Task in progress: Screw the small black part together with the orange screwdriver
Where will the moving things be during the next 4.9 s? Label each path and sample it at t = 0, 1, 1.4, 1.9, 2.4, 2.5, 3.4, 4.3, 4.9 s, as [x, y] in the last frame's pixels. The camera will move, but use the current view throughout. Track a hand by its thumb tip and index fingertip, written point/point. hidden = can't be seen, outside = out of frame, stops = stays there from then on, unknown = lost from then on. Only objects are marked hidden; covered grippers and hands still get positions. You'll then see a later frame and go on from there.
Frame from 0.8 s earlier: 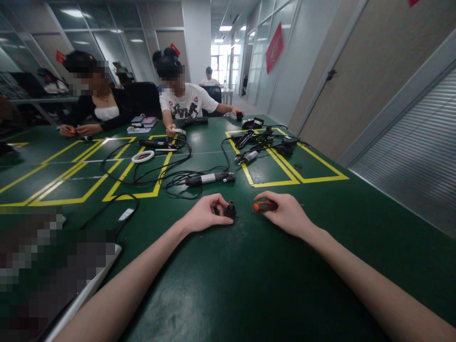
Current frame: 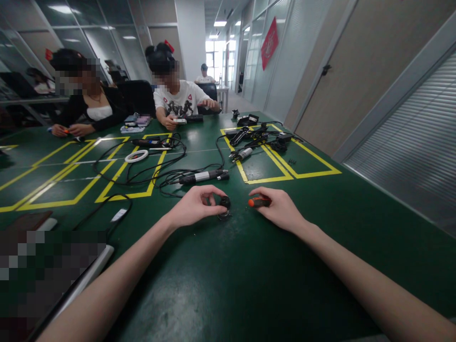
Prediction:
orange-handled screwdriver: [260, 201] [249, 190] [242, 193] stops
small black plastic cover: [224, 201] [204, 207] [205, 213] [201, 218] [254, 207] [280, 205] [345, 200] stops
round metal base with stem: [226, 214] [226, 214] [226, 214] [209, 215] [266, 206] [293, 205] [359, 207] stops
left hand: [229, 212]/[227, 203] [209, 211]/[221, 195] [202, 198]/[213, 195] [197, 191]/[205, 190] [200, 192]/[205, 191] [200, 192]/[205, 191] [202, 192]/[206, 192] stops
right hand: [256, 206]/[248, 199] [245, 194]/[240, 186] [234, 197]/[231, 191] [197, 228]/[196, 219] [251, 212]/[251, 206] [277, 209]/[275, 203] [365, 196]/[364, 174] [233, 219]/[237, 220] [330, 205]/[339, 215]

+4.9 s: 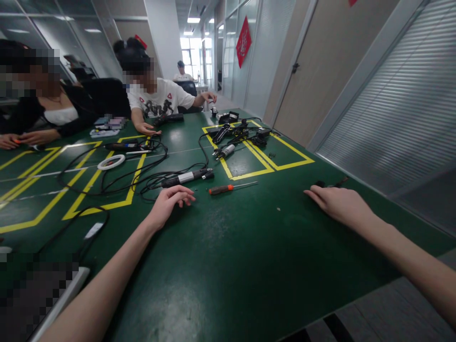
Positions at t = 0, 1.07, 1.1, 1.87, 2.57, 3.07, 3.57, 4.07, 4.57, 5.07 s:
small black plastic cover: [320, 184] [347, 178] [347, 178] [334, 177] [324, 176] [325, 179] stops
round metal base with stem: [330, 191] [330, 191] [330, 191] [330, 191] [319, 183] stops
right hand: [307, 192]/[315, 201] [344, 179]/[351, 176] [342, 181]/[349, 178] unknown

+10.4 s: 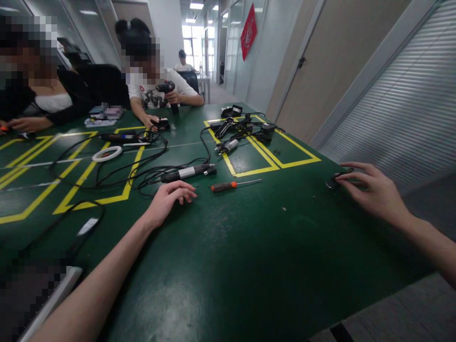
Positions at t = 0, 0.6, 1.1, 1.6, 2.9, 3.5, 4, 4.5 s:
right hand: [339, 182]/[335, 183] [340, 185]/[338, 186] [340, 189]/[336, 189] [325, 183]/[354, 174] [335, 196]/[333, 197] [331, 196]/[326, 195] [334, 191]/[337, 194] [340, 192]/[341, 193]

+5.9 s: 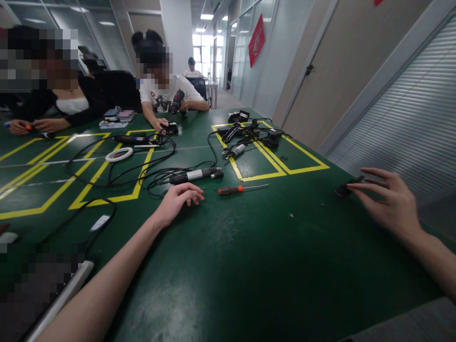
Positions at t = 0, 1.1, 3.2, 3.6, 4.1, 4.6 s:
right hand: [350, 188]/[345, 189] [347, 193]/[346, 194] [337, 191]/[356, 170] [318, 208]/[315, 204] [323, 208]/[317, 208] [332, 210]/[325, 208]

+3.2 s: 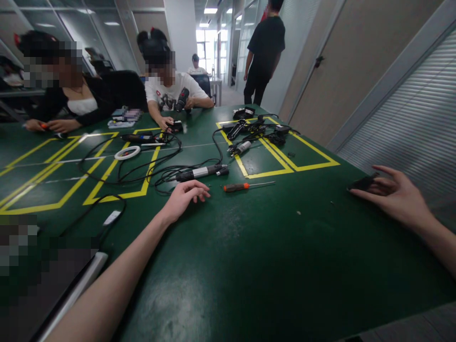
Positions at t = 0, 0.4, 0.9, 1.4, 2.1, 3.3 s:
right hand: [349, 188]/[370, 166] [327, 206]/[325, 201] [333, 205]/[326, 206] [343, 208]/[336, 206] [337, 199]/[333, 201] [371, 182]/[371, 181]

